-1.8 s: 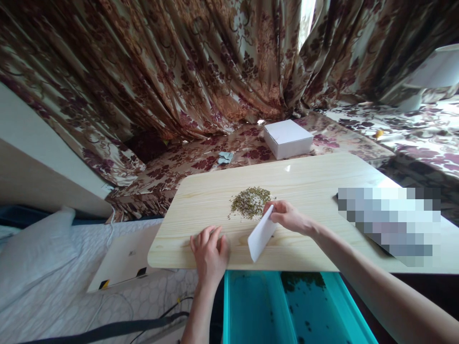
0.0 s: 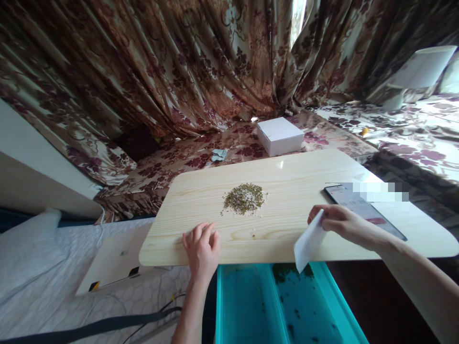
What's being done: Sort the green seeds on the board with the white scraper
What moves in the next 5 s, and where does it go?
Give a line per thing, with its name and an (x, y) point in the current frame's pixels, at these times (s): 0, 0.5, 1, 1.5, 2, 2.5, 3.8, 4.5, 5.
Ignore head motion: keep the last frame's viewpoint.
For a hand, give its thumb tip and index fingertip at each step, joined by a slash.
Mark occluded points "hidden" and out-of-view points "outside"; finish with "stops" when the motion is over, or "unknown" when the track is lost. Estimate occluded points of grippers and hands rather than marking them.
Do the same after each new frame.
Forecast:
white scraper card: (309, 242) (268, 217) (277, 228) (305, 222) (286, 203) (284, 212) (280, 224) (274, 213) (276, 212)
right hand: (322, 224)/(313, 222) (282, 210)/(278, 209) (290, 216)/(284, 214) (315, 213)/(316, 211) (298, 207)/(297, 203) (299, 216)/(294, 212) (294, 233)/(287, 227) (288, 219)/(280, 213) (291, 216)/(285, 215)

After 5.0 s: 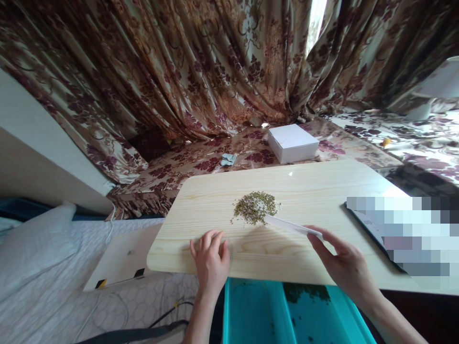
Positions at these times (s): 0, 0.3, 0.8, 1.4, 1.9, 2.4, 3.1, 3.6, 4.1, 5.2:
white scraper card: (293, 227) (297, 224) (296, 222) (297, 227) (293, 229) (294, 230) (292, 233) (290, 234) (277, 228) (298, 263)
right hand: (311, 233)/(302, 231) (315, 231)/(308, 230) (313, 227)/(306, 225) (316, 233)/(309, 232) (310, 233)/(304, 233) (312, 235)/(305, 233) (308, 238)/(299, 233) (305, 236)/(299, 233) (292, 224)/(288, 227) (305, 240)/(304, 242)

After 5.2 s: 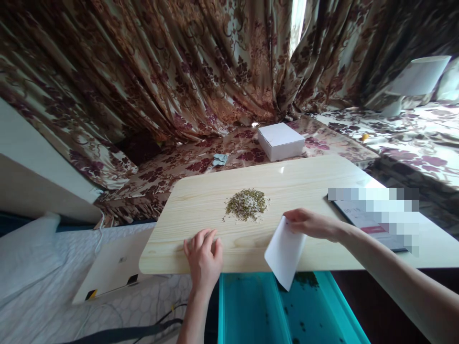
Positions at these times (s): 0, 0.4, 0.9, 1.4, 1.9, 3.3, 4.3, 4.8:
white scraper card: (285, 252) (305, 247) (300, 216) (299, 215) (299, 213) (289, 212) (284, 217) (283, 218)
left hand: (216, 240)/(217, 232) (214, 239)/(217, 230) (213, 237)/(217, 229) (212, 229)/(213, 221) (213, 230)/(213, 223) stops
right hand: (290, 230)/(289, 233) (324, 237)/(318, 231) (315, 227)/(310, 219) (314, 224)/(308, 222) (312, 225)/(311, 228) (301, 221)/(298, 220) (299, 224)/(293, 221) (297, 225)/(292, 222)

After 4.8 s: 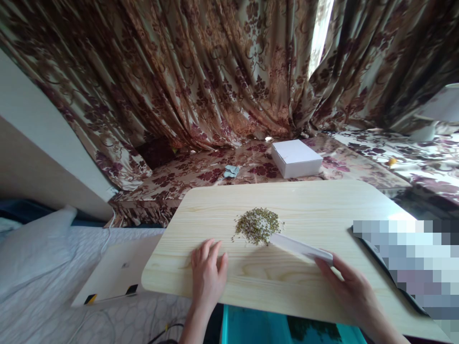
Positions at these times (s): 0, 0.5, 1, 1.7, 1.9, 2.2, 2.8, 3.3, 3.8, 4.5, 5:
white scraper card: (301, 248) (302, 246) (302, 249) (307, 243) (308, 244) (309, 243) (242, 240) (249, 237) (290, 234) (252, 203) (219, 215)
right hand: (318, 260)/(311, 255) (320, 260)/(313, 253) (319, 261)/(314, 262) (324, 259)/(317, 253) (325, 259)/(319, 252) (324, 257)/(320, 256) (255, 251)/(247, 253) (262, 253)/(251, 246) (302, 254)/(293, 248) (266, 204)/(260, 205) (224, 206)/(225, 203)

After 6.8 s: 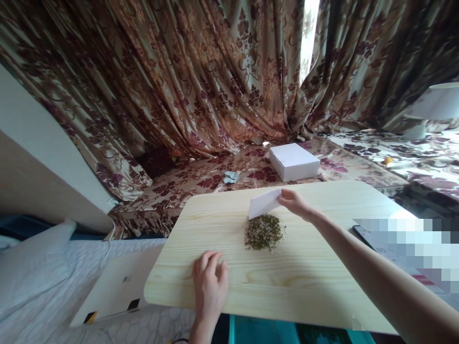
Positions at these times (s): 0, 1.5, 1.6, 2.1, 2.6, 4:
white scraper card: (265, 203) (307, 227) (308, 234) (258, 203) (241, 202) (292, 210)
right hand: (277, 198)/(274, 199) (331, 239)/(325, 234) (332, 245)/(325, 240) (275, 205)/(270, 207) (256, 200)/(254, 200) (305, 214)/(303, 210)

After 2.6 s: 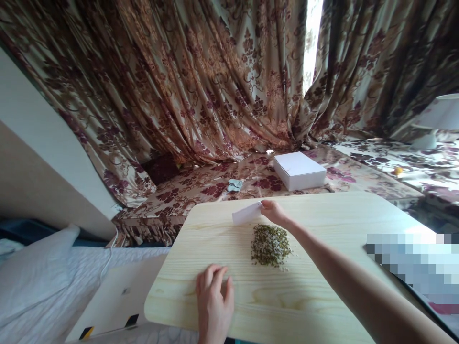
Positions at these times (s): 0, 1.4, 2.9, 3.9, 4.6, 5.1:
white scraper card: (247, 213) (301, 224) (325, 237) stops
left hand: (227, 277)/(228, 268) (227, 272)/(227, 261) (240, 226)/(236, 219) unknown
right hand: (262, 211)/(260, 211) (315, 229)/(313, 224) (345, 255)/(344, 255) (345, 254)/(344, 253) stops

